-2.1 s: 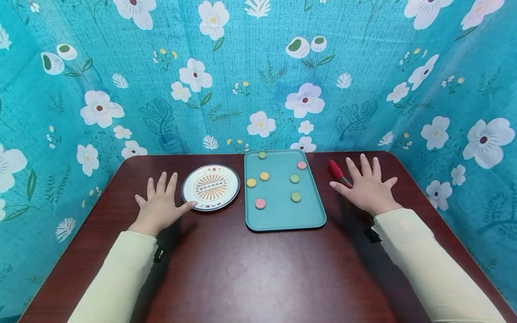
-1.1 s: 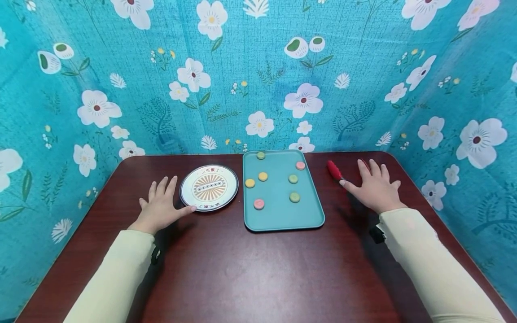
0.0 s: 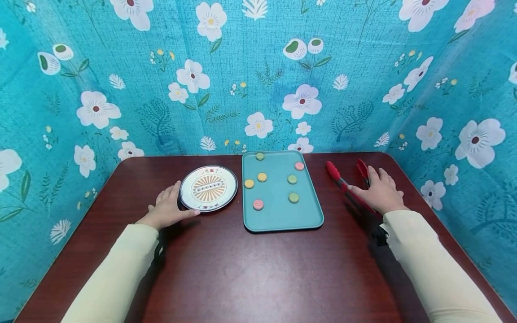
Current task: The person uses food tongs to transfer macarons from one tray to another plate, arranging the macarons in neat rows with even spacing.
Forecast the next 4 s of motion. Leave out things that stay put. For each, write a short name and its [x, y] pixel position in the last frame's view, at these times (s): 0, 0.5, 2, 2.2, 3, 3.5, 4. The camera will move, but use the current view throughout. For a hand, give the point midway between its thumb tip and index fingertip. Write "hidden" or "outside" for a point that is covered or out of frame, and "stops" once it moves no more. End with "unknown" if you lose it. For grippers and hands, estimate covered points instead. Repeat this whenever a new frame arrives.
right hand: [366, 179] [366, 184] [367, 191] stops

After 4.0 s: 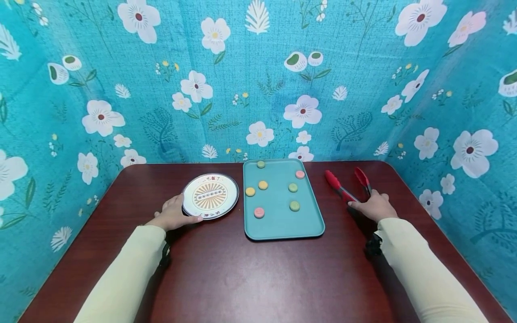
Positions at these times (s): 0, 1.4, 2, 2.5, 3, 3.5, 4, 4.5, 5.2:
red food tongs: [353, 192] [356, 189] [353, 187] [348, 184] [343, 183] [336, 186] [324, 189] [316, 193] [308, 198]
right hand: [365, 202] [368, 201] [366, 197] [363, 192] [359, 191] [353, 195] [342, 197] [334, 201] [327, 206]

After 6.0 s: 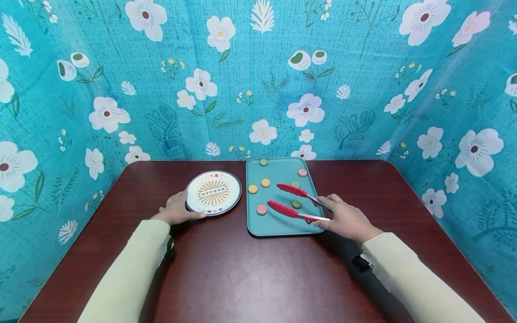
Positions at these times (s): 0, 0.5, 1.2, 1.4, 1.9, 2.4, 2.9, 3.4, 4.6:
red food tongs: [303, 206] [297, 212] [293, 215] [293, 216] [292, 216] [291, 215] [290, 216] [288, 210] [280, 192]
pink macaron: [262, 209] [262, 209] [262, 209] [262, 209] [262, 209] [262, 209] [261, 210] [260, 204] [251, 183]
right hand: [321, 211] [315, 217] [311, 219] [310, 219] [308, 219] [307, 219] [307, 219] [306, 216] [297, 197]

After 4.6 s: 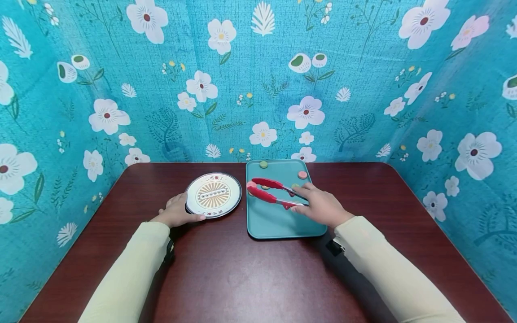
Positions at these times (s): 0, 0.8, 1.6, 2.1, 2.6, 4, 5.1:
red food tongs: [280, 194] [271, 187] [260, 181] [253, 182] [246, 182] [231, 185] [229, 187]
pink macaron: [251, 185] [244, 177] [234, 172] [229, 173] [223, 173] [211, 178] [211, 181]
right hand: [297, 199] [287, 193] [275, 186] [268, 186] [261, 186] [245, 190] [242, 193]

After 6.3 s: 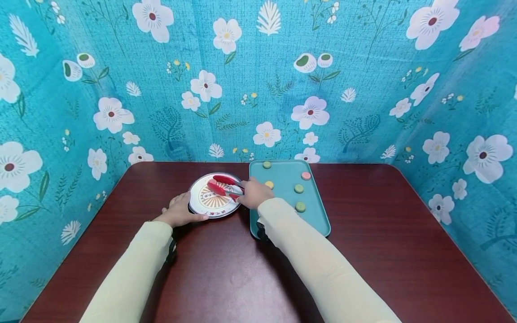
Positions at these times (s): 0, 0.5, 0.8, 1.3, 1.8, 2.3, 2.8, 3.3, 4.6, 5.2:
red food tongs: [229, 188] [229, 187] [229, 186] [229, 183] [230, 178] [233, 174] [239, 175] [249, 179] [276, 184] [286, 185]
right hand: [242, 192] [243, 193] [243, 191] [243, 187] [244, 183] [247, 178] [255, 180] [265, 185] [292, 192] [302, 193]

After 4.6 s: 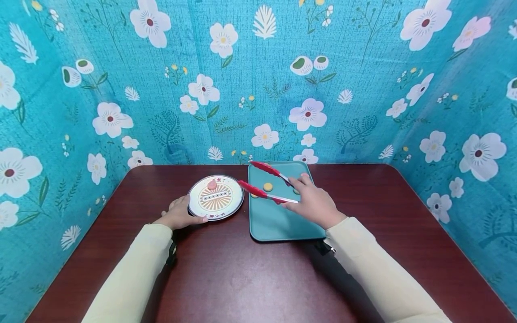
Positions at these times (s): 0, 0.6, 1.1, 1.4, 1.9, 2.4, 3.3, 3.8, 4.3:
red food tongs: [274, 186] [284, 186] [290, 187] [295, 189] [302, 188] [308, 187] [315, 185] [320, 184] [322, 184]
right hand: [290, 193] [300, 194] [305, 194] [311, 196] [319, 197] [326, 195] [333, 192] [337, 192] [339, 192]

